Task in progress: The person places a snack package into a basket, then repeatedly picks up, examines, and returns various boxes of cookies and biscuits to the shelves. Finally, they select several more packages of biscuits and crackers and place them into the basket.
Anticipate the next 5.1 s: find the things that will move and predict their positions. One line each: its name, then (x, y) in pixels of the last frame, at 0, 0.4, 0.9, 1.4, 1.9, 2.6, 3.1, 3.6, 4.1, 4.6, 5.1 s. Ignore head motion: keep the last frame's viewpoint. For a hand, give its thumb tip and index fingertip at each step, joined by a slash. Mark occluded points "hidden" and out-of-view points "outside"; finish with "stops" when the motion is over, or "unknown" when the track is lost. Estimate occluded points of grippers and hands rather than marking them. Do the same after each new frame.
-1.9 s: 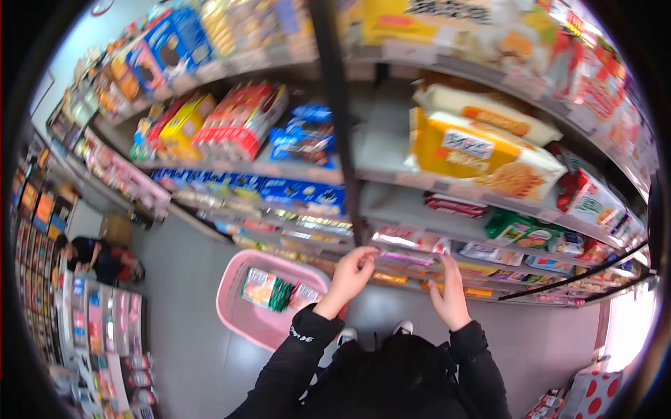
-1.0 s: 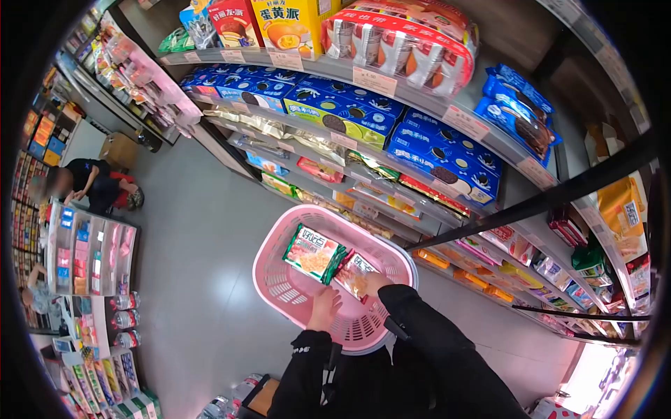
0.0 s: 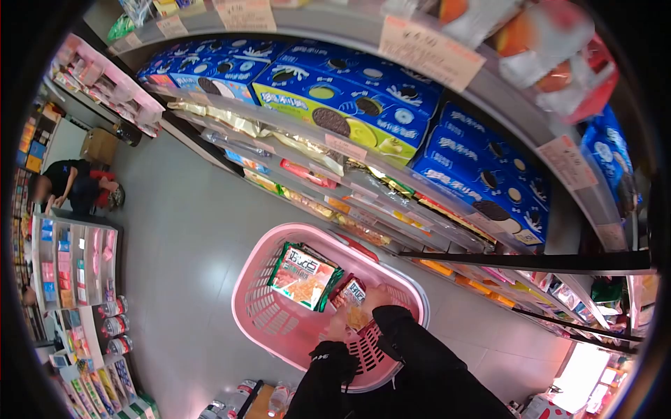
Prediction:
red and white biscuit pack: (352, 302) (364, 314) (429, 372) (511, 365) (599, 322) (603, 287) stops
left hand: (343, 304)/(351, 308) (348, 322)/(359, 327) (365, 358)/(384, 347) (493, 369)/(497, 355) (586, 342)/(593, 314) (596, 286)/(598, 268) (591, 282)/(598, 252) (589, 285)/(591, 256) (591, 288)/(599, 255) (600, 283)/(596, 269) (598, 278)/(597, 264)
right hand: (361, 301)/(369, 292) (369, 310)/(378, 299) (458, 367)/(458, 349) (570, 356)/(559, 346) (591, 341)/(592, 327) (598, 307)/(599, 301) (597, 306)/(603, 294) (591, 308)/(603, 291) (591, 311)/(603, 295) (592, 308)/(602, 291) (591, 305)/(601, 289)

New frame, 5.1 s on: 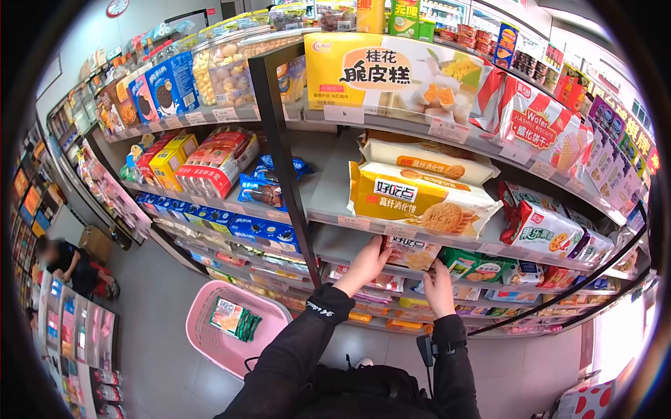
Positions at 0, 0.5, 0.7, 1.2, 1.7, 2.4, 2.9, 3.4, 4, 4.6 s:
left hand: (389, 249)/(383, 240) (366, 270)/(355, 245) (342, 290)/(338, 268) (267, 347)/(272, 339) (266, 369)/(270, 362) (260, 383)/(264, 377) (207, 352)/(213, 347) (213, 334)/(216, 330) (217, 318)/(217, 315) (204, 324)/(206, 322)
right hand: (426, 275)/(434, 258) (422, 290)/(435, 270) (400, 304)/(411, 283) (307, 354)/(308, 341) (302, 383)/(301, 374) (302, 393)/(302, 387) (234, 365)/(235, 358) (229, 349)/(232, 345) (237, 331)/(244, 329) (229, 331)/(236, 330)

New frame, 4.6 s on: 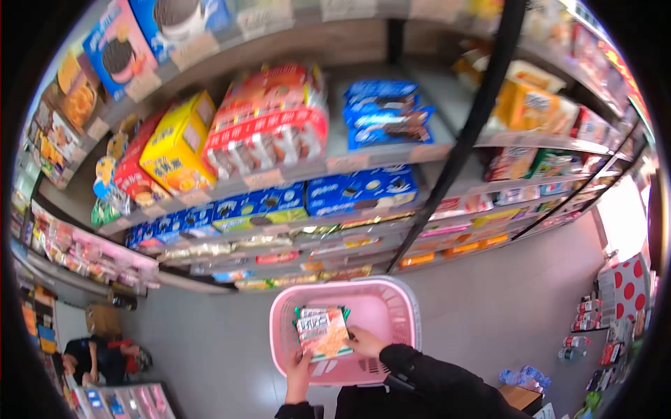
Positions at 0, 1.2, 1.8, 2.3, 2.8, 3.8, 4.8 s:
green and white biscuit pack: (323, 334) (501, 202) (481, 182) (474, 172) (452, 167) (463, 160) hidden
left hand: (309, 352)/(306, 348) (481, 230)/(478, 223) (477, 202)/(468, 194) (462, 197)/(460, 194) (466, 182)/(450, 165) (378, 346)/(378, 338) (309, 333)/(307, 330)
right hand: (342, 341)/(346, 335) (530, 214)/(528, 193) (502, 215)/(498, 191) (491, 194)/(487, 177) (469, 169)/(460, 156) (427, 319)/(416, 311) (333, 338)/(339, 330)

